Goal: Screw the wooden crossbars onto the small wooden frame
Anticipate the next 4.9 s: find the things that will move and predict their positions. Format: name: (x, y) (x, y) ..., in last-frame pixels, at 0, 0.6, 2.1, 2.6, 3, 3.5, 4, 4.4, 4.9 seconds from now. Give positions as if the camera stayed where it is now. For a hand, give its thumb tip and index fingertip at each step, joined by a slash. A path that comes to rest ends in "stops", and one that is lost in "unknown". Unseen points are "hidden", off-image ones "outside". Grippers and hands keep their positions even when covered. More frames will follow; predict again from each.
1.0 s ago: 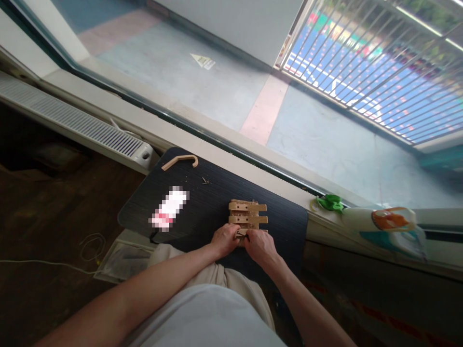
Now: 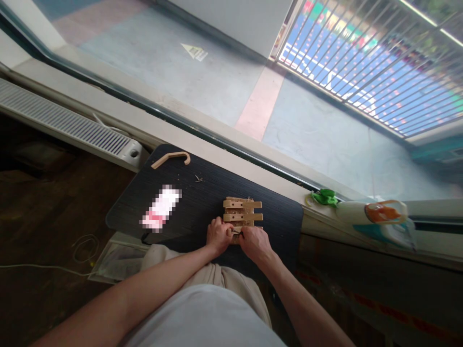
right hand: (244, 234)/(244, 238) (242, 233)/(242, 238) (245, 232)/(244, 238) (246, 234)/(242, 236) (241, 234)/(244, 242) (239, 233)/(240, 241) (242, 233)/(239, 238) (242, 235)/(243, 238) (241, 241)/(242, 248)

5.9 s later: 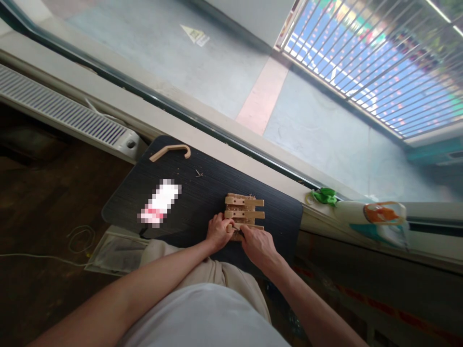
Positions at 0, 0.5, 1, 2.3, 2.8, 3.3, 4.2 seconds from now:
left hand: (233, 228)/(234, 226) (234, 229)/(234, 227) (233, 227)/(234, 227) (232, 226)/(234, 227) (233, 225)/(234, 227) (234, 226)/(235, 227) (222, 236)/(226, 222)

